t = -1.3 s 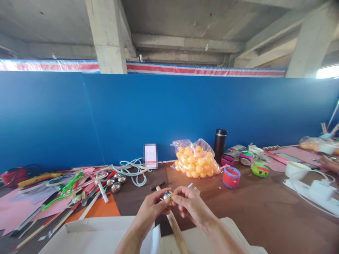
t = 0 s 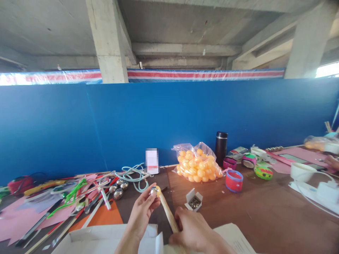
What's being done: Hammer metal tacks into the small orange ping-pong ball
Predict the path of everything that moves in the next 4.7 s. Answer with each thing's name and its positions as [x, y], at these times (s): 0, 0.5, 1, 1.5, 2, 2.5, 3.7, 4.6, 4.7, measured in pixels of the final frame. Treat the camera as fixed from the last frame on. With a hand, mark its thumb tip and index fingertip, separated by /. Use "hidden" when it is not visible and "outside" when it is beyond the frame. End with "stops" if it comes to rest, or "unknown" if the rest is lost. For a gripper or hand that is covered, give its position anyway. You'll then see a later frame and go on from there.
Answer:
orange ping-pong ball studded with tacks: [156, 191] [142, 191] [141, 190] [139, 188] [139, 187] [140, 187] [139, 188] [138, 191] [138, 190]
small hammer with wooden handle: [171, 219] [172, 206] [167, 205] [168, 201] [167, 201] [166, 201] [164, 204] [163, 210] [163, 209]
left hand: [154, 193]/[154, 184] [142, 191]/[141, 187] [140, 190]/[139, 187] [138, 189]/[136, 187] [138, 189]/[137, 184] [138, 189]/[136, 183] [137, 189]/[135, 183] [136, 191]/[136, 187] [135, 191]/[135, 188]
right hand: [176, 239]/[180, 224] [175, 217]/[175, 211] [177, 222]/[174, 215] [178, 218]/[175, 212] [179, 219]/[174, 210] [180, 220]/[174, 211] [179, 222]/[172, 214] [178, 225]/[172, 217] [179, 224]/[172, 218]

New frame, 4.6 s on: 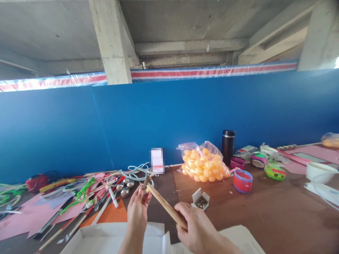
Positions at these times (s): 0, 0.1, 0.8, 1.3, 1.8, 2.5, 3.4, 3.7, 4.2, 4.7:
small hammer with wooden handle: [169, 210] [170, 209] [169, 207] [171, 204] [169, 208] [177, 217] [178, 216] [179, 216] [180, 217] [181, 220]
right hand: [185, 225]/[179, 217] [185, 225]/[179, 218] [186, 225]/[178, 217] [186, 222]/[180, 215] [186, 224]/[179, 217] [180, 227]/[184, 226] [180, 220]/[182, 212] [181, 219]/[182, 214] [181, 217]/[183, 214] [187, 206]/[191, 212]

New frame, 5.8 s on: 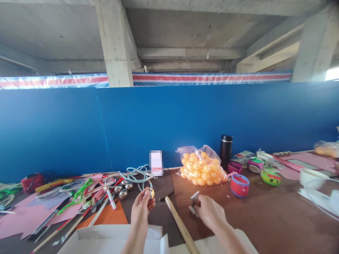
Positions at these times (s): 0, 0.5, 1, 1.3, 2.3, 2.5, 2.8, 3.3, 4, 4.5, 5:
orange ping-pong ball studded with tacks: [150, 193] [151, 194] [151, 193] [151, 194] [168, 197] [171, 199] [175, 202] [164, 195] [164, 196] [166, 197] [167, 197]
left hand: [149, 191]/[148, 189] [150, 191]/[148, 188] [149, 191]/[148, 189] [150, 191]/[149, 189] [165, 195]/[166, 190] [168, 196]/[170, 191] [172, 199]/[175, 194] [160, 194]/[161, 186] [161, 194]/[162, 187] [162, 194]/[164, 188] [164, 194]/[166, 189]
right hand: [198, 205]/[199, 207] [198, 205]/[198, 208] [199, 205]/[199, 208] [198, 205]/[199, 208] [189, 194]/[190, 199] [187, 195]/[188, 199] [184, 198]/[185, 201] [191, 198]/[188, 197] [193, 214]/[188, 213] [192, 210]/[189, 214] [186, 196]/[188, 201]

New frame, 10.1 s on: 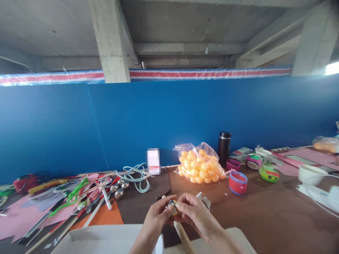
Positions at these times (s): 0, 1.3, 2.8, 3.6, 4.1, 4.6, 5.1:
orange ping-pong ball studded with tacks: [173, 207] [173, 209] [172, 205] [172, 206] [155, 193] [150, 192] [146, 191]
small hammer with wooden handle: [179, 227] [179, 227] [179, 227] [179, 227] [172, 218] [175, 212] [172, 203]
left hand: [173, 204]/[176, 198] [174, 206]/[178, 199] [171, 203]/[174, 195] [172, 203]/[175, 195] [154, 192]/[153, 187] [150, 192]/[149, 187] [147, 189]/[144, 186]
right hand: [179, 202]/[182, 208] [178, 205]/[181, 206] [176, 200]/[175, 203] [176, 200]/[173, 203] [177, 223]/[182, 218] [179, 215]/[178, 215] [180, 218]/[179, 213]

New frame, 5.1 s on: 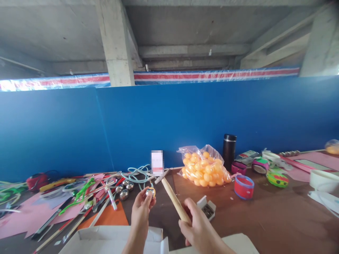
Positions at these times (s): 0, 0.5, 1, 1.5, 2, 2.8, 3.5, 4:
small hammer with wooden handle: [178, 205] [176, 208] [176, 205] [175, 206] [175, 206] [175, 213] [175, 211] [175, 208]
right hand: [185, 221]/[184, 216] [188, 224]/[182, 216] [188, 222]/[183, 215] [188, 222]/[182, 215] [189, 222]/[183, 215] stops

